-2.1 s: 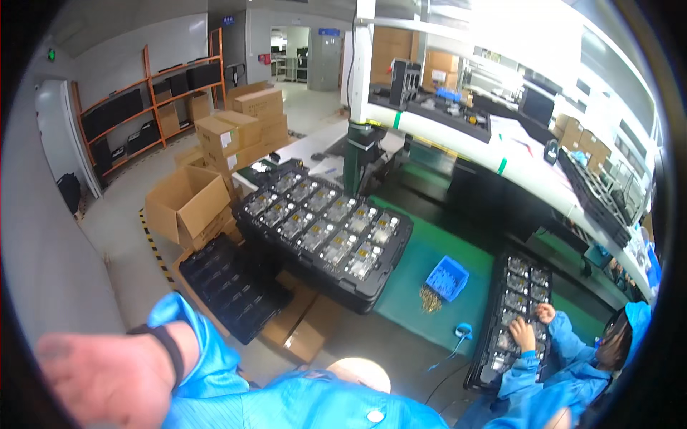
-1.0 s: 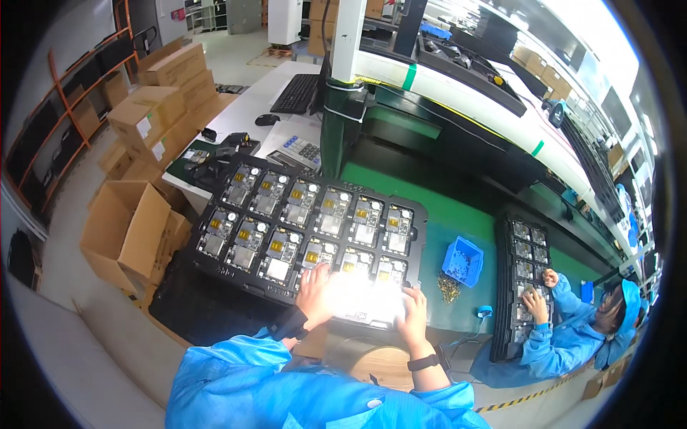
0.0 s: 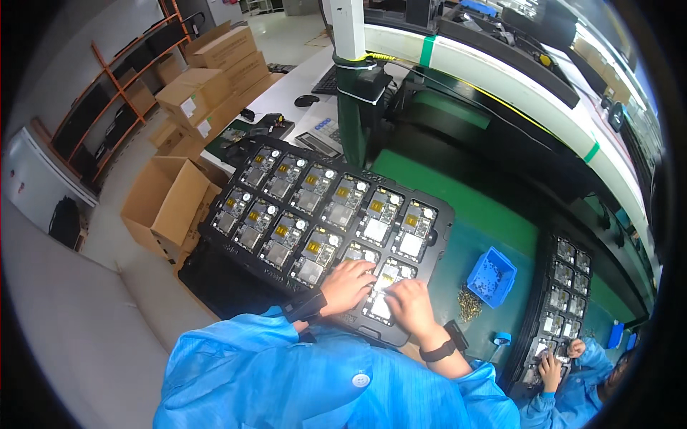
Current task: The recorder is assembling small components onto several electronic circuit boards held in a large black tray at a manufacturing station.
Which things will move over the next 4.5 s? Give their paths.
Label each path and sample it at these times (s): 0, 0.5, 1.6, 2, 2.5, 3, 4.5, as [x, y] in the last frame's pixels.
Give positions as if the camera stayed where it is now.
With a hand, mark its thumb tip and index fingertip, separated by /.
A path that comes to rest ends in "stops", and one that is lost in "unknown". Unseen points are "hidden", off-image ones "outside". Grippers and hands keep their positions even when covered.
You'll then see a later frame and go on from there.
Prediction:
left hand: [366, 292]/[374, 279] [358, 299]/[370, 285] [380, 311]/[393, 290] [376, 316]/[389, 297] [377, 305]/[387, 293] [373, 268]/[380, 262] [372, 263]/[379, 258]
right hand: [388, 300]/[390, 293] [395, 308]/[396, 305] [417, 282]/[418, 275] [418, 282]/[418, 275] [418, 280]/[419, 277] [419, 277]/[421, 276] [378, 289]/[382, 273]

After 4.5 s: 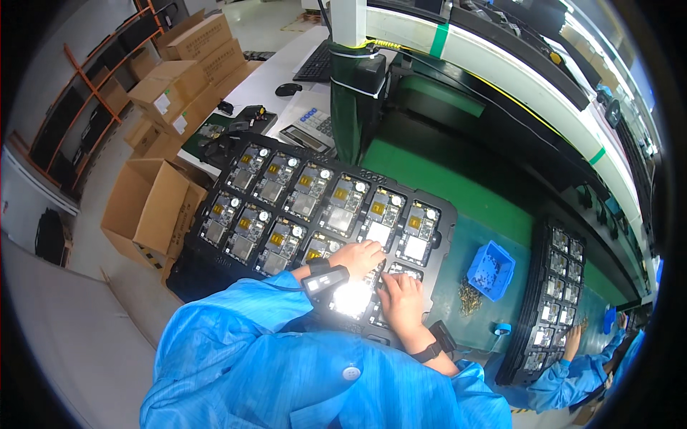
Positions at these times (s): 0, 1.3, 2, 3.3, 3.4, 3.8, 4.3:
left hand: [373, 266]/[380, 259] [370, 266]/[375, 261] [369, 263]/[375, 256] [398, 282]/[405, 270] [399, 288]/[407, 271] [404, 290]/[405, 273] [399, 293]/[402, 277]
right hand: [381, 293]/[385, 276] [364, 312]/[365, 297] [362, 313]/[363, 295] [450, 280]/[443, 283] [448, 281]/[441, 284] [424, 275]/[426, 272] [419, 274]/[421, 270]

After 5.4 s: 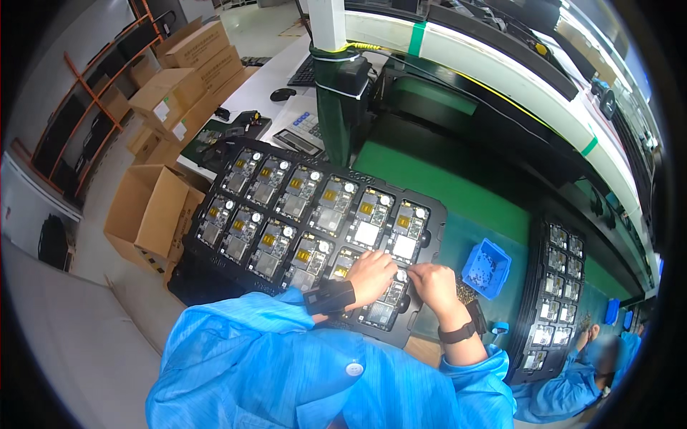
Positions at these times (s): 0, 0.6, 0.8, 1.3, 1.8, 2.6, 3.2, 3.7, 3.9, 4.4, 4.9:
left hand: [390, 281]/[392, 273] [389, 282]/[388, 277] [389, 282]/[388, 277] [389, 282]/[388, 278] [391, 282]/[389, 278] [309, 249]/[306, 243] [328, 252]/[330, 247] [325, 254]/[323, 246] [322, 249]/[323, 241] [321, 249]/[323, 236] [319, 254]/[322, 239]
right hand: [412, 274]/[413, 274] [415, 280]/[414, 277] [415, 275]/[415, 273] [414, 281]/[413, 278] [417, 272]/[419, 270] [420, 285]/[421, 286] [373, 251]/[371, 249] [365, 241]/[359, 236] [366, 242]/[357, 237] [336, 258]/[341, 255] [326, 266]/[337, 255]

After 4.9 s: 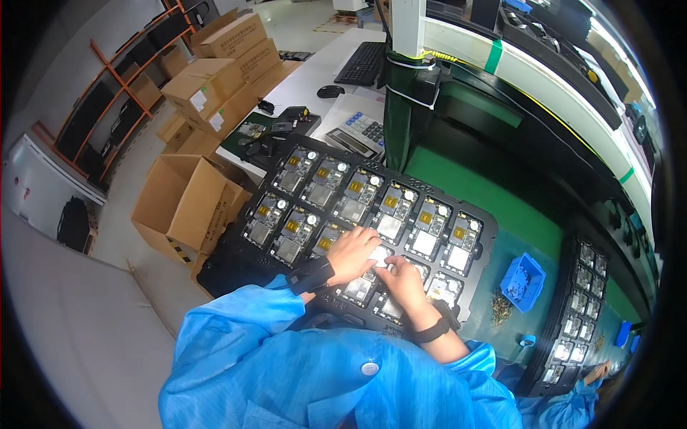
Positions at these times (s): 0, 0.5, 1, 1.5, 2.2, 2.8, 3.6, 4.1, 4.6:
circuit board with metal shield: [366, 279] [368, 280] [367, 278] [362, 279] [362, 278] [363, 277] [367, 273] [371, 270] [372, 266]
left hand: [373, 260]/[377, 245] [374, 267]/[374, 256] [372, 259]/[375, 246] [373, 255]/[383, 248] [371, 253]/[381, 246] [372, 249]/[382, 244] [375, 249]/[378, 244] [369, 267]/[370, 265] [364, 263]/[364, 261]
right hand: [378, 271]/[388, 261] [385, 267]/[396, 258] [385, 267]/[395, 259] [368, 271]/[377, 278] [368, 269]/[378, 277] [369, 268]/[378, 276] [381, 261]/[384, 261] [392, 263]/[387, 270] [406, 253]/[410, 250]

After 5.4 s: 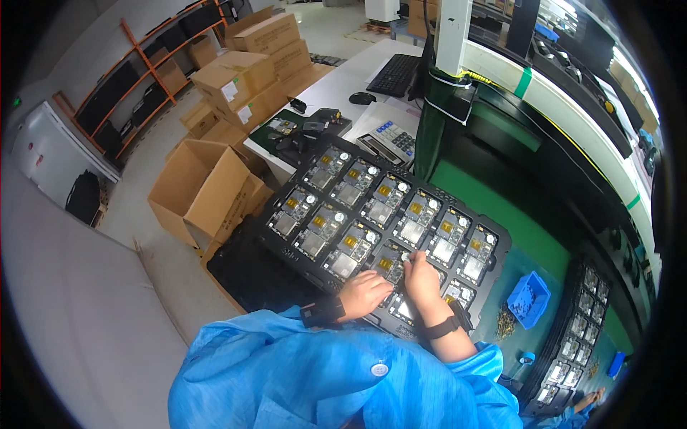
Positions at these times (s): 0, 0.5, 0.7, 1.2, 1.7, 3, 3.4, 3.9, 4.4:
circuit board with metal shield: [388, 270] [389, 276] [394, 277] [394, 278] [400, 282] [392, 283] stops
left hand: [387, 293]/[389, 289] [376, 276]/[375, 274] [377, 272]/[376, 272] [375, 269]/[374, 269] [380, 274]/[381, 271] [371, 240]/[371, 232] [367, 244]/[369, 231] [364, 231]/[367, 226] [364, 238]/[369, 231]
right hand: [406, 263]/[414, 258] [406, 279]/[414, 278] [400, 282]/[409, 283] [398, 279]/[406, 282] [402, 268]/[399, 276] [435, 262]/[431, 272] [451, 269]/[446, 278] [409, 255]/[401, 260] [368, 246]/[368, 247]

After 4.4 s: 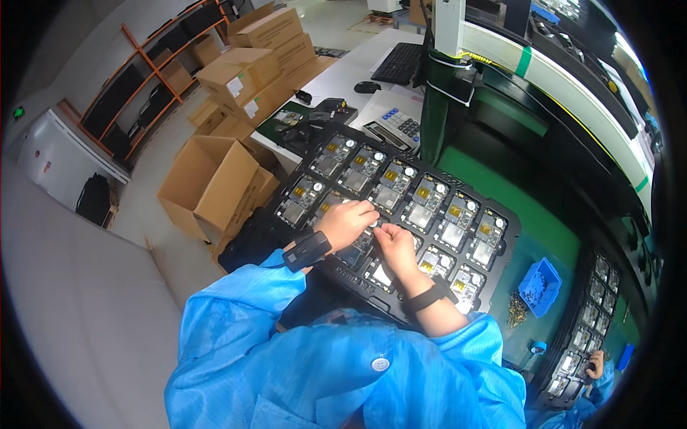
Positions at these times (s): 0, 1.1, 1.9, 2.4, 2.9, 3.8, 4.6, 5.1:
left hand: [371, 223]/[375, 217] [373, 216]/[375, 211] [372, 226]/[378, 219] [376, 216]/[378, 212] [365, 215]/[370, 216] [355, 218]/[359, 219] [395, 288]/[401, 281] [392, 293]/[399, 281]
right hand: [374, 232]/[375, 234] [379, 230]/[380, 234] [380, 229]/[383, 230] [381, 228]/[384, 231] [377, 236]/[383, 237] [391, 237]/[387, 216] [406, 261]/[389, 269] [484, 280]/[481, 289]

